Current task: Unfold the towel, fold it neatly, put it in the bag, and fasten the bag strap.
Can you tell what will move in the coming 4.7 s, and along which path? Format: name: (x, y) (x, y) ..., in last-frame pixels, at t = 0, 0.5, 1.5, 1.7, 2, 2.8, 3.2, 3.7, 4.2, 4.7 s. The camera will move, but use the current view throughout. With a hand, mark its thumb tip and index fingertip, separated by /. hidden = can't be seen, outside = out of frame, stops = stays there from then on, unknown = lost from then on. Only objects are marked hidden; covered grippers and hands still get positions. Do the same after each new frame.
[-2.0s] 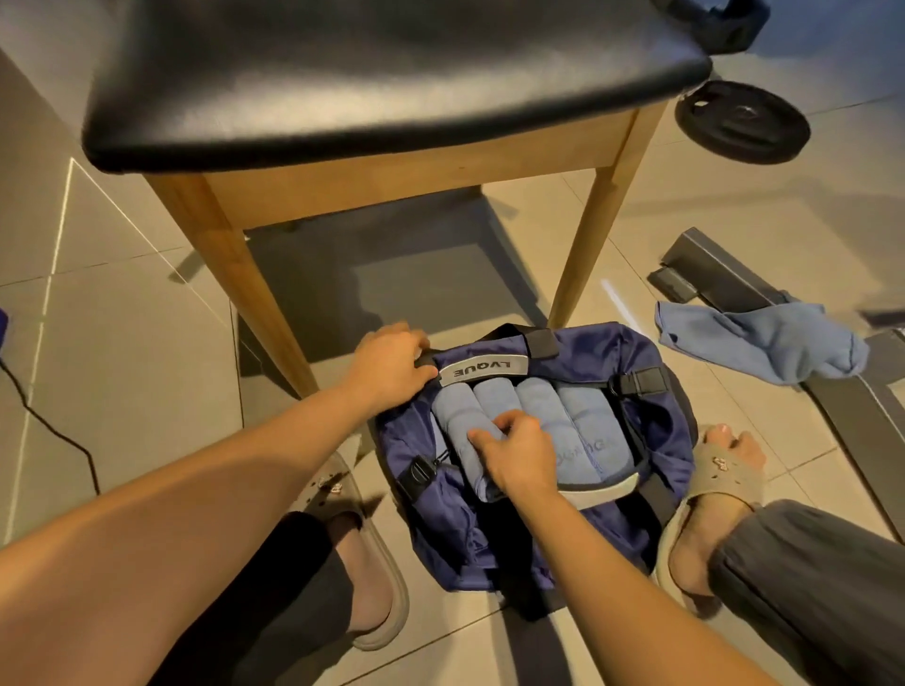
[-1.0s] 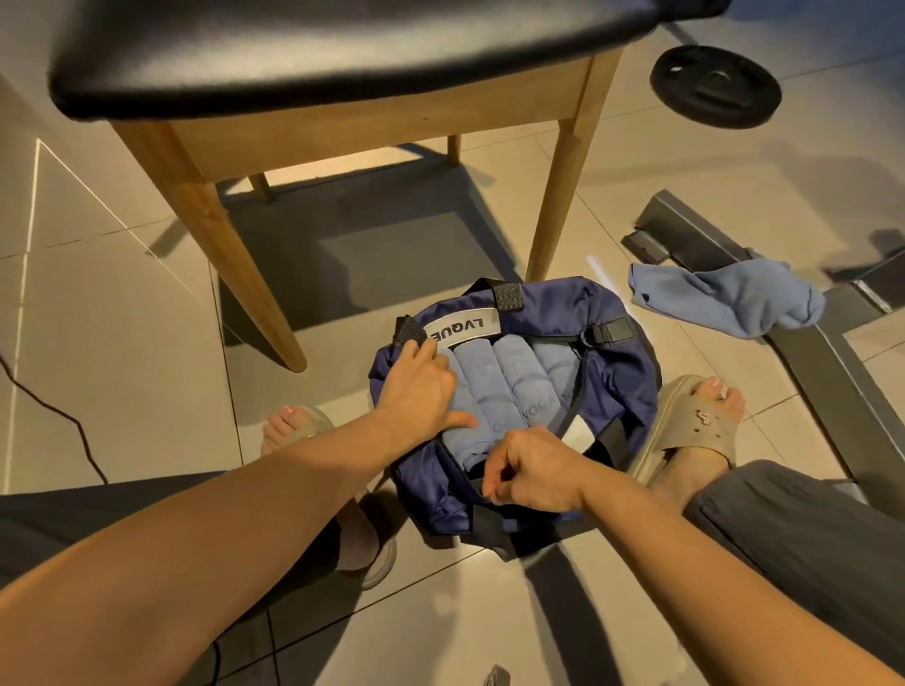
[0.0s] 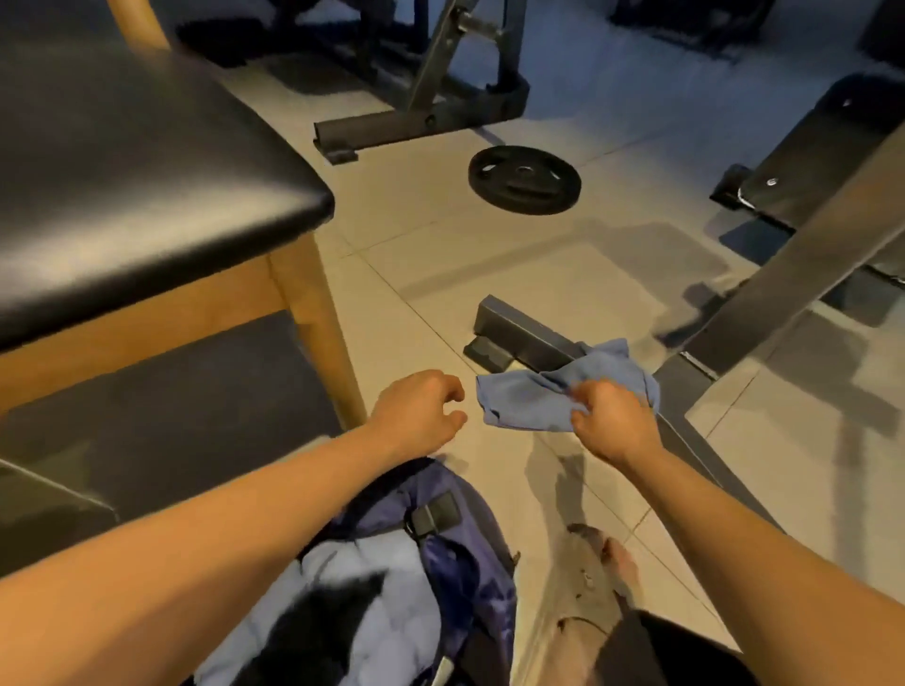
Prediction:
light blue Yoga Fitness towel: (563, 392) (558, 390) (533, 144) (418, 98) outside hidden outside outside outside outside
left hand: (464, 407)/(460, 391) (509, 425)/(512, 415) outside outside unknown
right hand: (585, 413)/(587, 426) (610, 394)/(604, 377) outside outside unknown

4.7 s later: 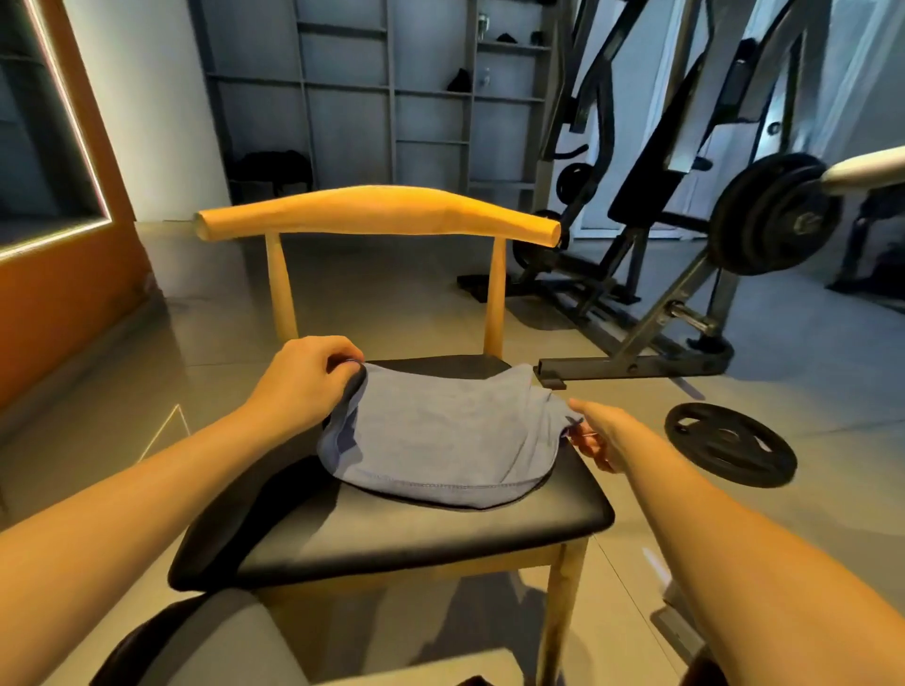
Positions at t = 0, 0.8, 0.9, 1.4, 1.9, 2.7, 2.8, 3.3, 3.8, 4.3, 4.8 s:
light blue Yoga Fitness towel: (445, 431) (434, 440) (431, 441) (415, 444) (436, 468) (466, 457) (463, 458) (504, 478) (526, 478) stops
left hand: (356, 356)/(364, 358) (375, 428)/(376, 431) (373, 433)/(374, 435) (357, 417)/(366, 422) (447, 386)/(449, 388) (389, 471)/(390, 474) (358, 475)/(360, 476) (403, 429)/(387, 442) (469, 410)/(471, 412) (472, 421)/(481, 420) (478, 403)/(485, 399)
right hand: (571, 412)/(570, 430) (473, 477)/(488, 483) (457, 474)/(474, 466) (426, 434)/(445, 452) (456, 387)/(439, 386) (547, 436)/(531, 460) (560, 448)/(547, 475) (646, 442)/(636, 460) (668, 452)/(654, 458) (667, 450)/(656, 455) (670, 448)/(657, 450)

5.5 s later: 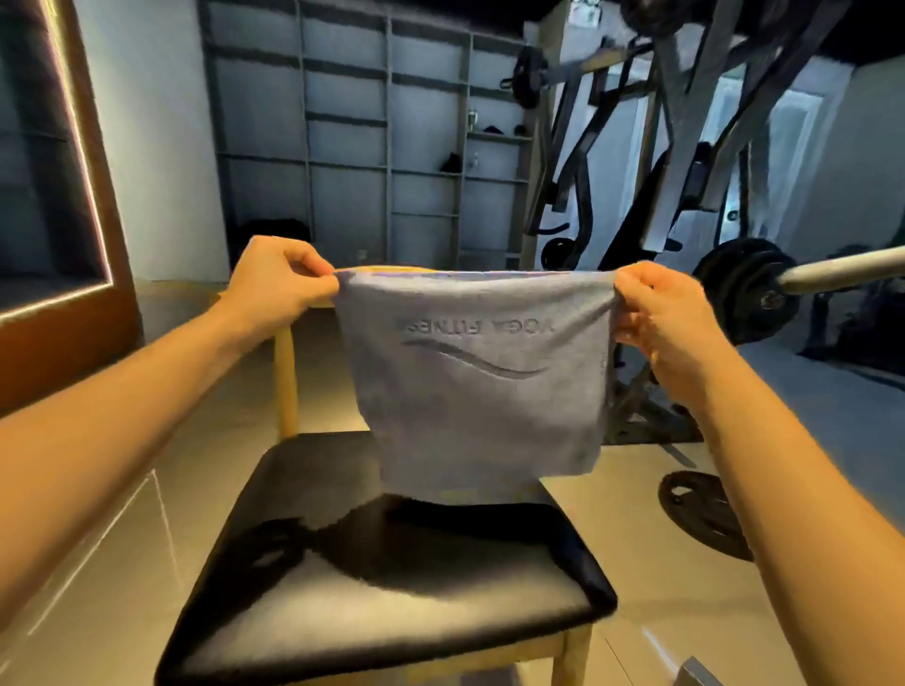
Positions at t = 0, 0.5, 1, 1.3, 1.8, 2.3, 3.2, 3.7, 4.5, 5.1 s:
light blue Yoga Fitness towel: (478, 375) (429, 444) (421, 337) (404, 499) (404, 574) (413, 573) (402, 506) (400, 529) (404, 527) (401, 519)
left hand: (334, 287)/(334, 283) (265, 273)/(278, 271) (282, 287)/(285, 280) (261, 552)/(273, 555) (261, 622)/(269, 637) (344, 460)/(335, 463) (294, 435)/(302, 434) (267, 568)/(280, 567) (322, 487)/(314, 478) (351, 552)/(330, 532)
right hand: (607, 277)/(597, 293) (565, 258)/(548, 272) (561, 288)/(546, 297) (537, 527)/(535, 547) (532, 582)/(542, 601) (485, 455)/(490, 460) (504, 436)/(504, 434) (519, 553)/(517, 554) (484, 490)/(493, 483) (397, 431)/(398, 423)

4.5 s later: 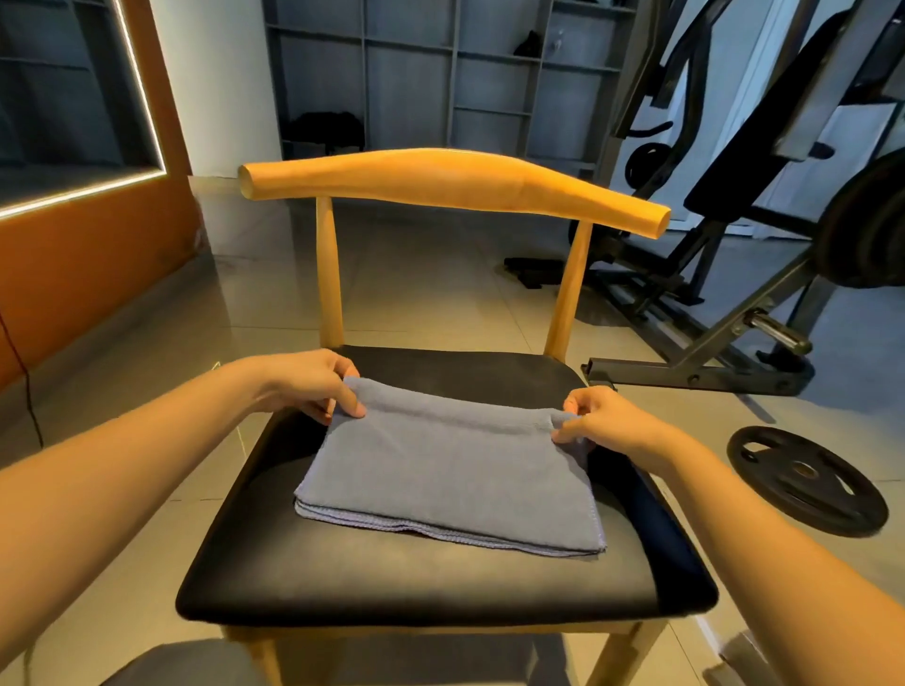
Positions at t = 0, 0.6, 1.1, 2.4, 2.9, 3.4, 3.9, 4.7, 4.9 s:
light blue Yoga Fitness towel: (455, 467) (454, 462) (444, 456) (449, 461) (452, 466) (455, 458) (457, 440) (465, 414) (467, 416)
left hand: (365, 411)/(356, 400) (394, 493)/(371, 466) (374, 520)/(390, 501) (398, 464)/(375, 471) (393, 466)/(380, 489) (419, 475)/(413, 460) (417, 417)/(414, 443) (441, 381)/(433, 403) (452, 380)/(419, 416)
right hand: (553, 437)/(565, 431) (454, 357)/(456, 347) (449, 570)/(458, 542) (495, 487)/(514, 496) (505, 484)/(535, 516) (490, 492)/(501, 493) (482, 454)/(488, 446) (496, 398)/(488, 410) (500, 398)/(493, 411)

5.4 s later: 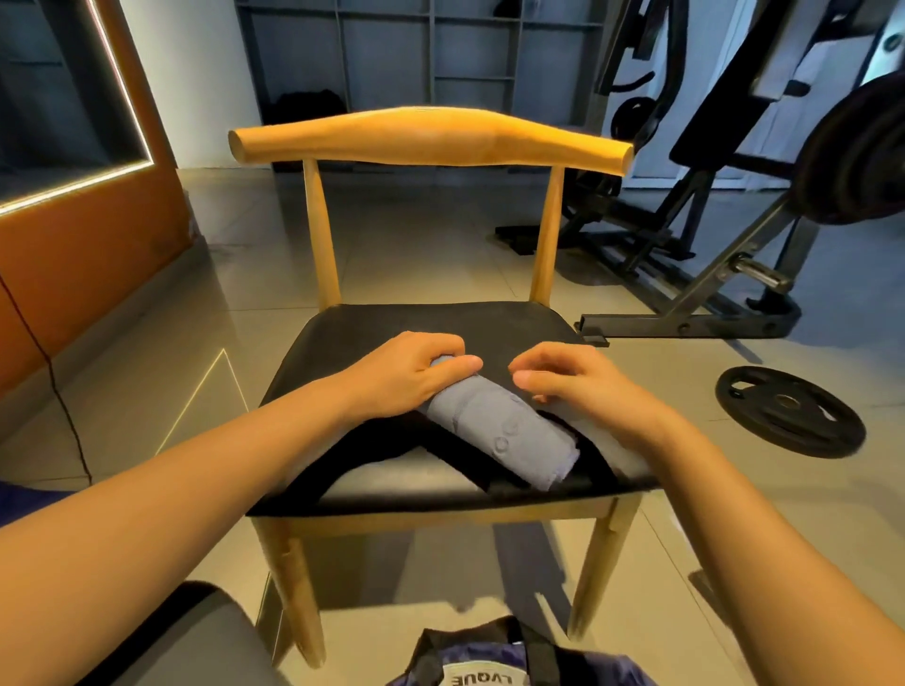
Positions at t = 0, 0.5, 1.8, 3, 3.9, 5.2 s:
light blue Yoga Fitness towel: (498, 426) (583, 640) outside outside outside hidden
navy duffel bag: (516, 661) (516, 661) outside outside outside outside
left hand: (479, 358)/(454, 383) (573, 448)/(528, 476) (483, 664)/(479, 664) outside outside outside
right hand: (511, 377)/(505, 374) (553, 528)/(535, 492) outside outside outside outside

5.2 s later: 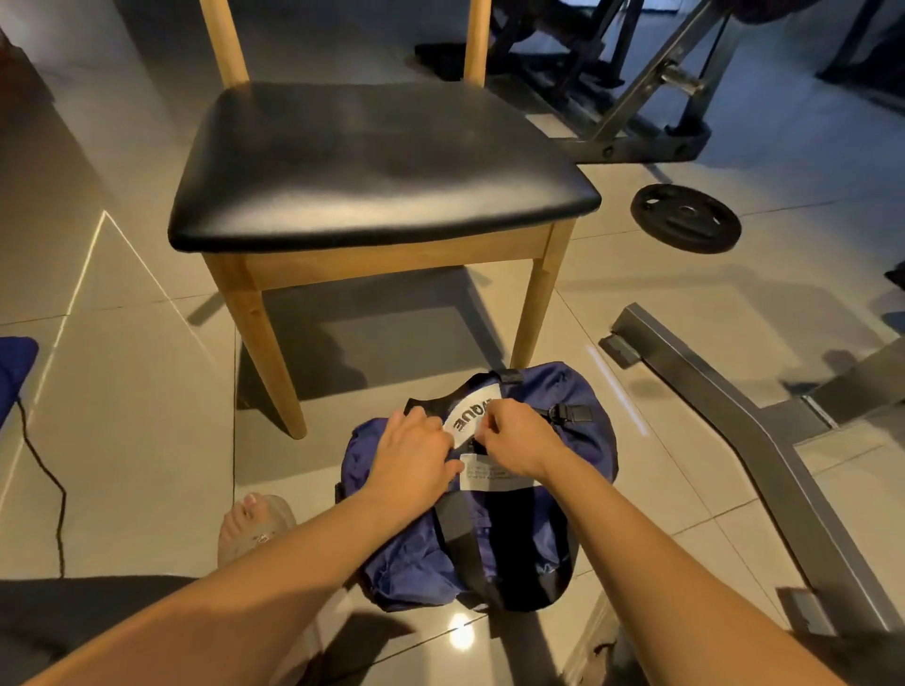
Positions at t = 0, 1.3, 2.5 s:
navy duffel bag: (481, 488) (469, 469) (440, 453)
left hand: (467, 457)/(448, 447) (472, 405)/(445, 399) (341, 404)/(343, 407)
right hand: (484, 427)/(495, 436) (599, 349)/(607, 356) (564, 367)/(566, 370)

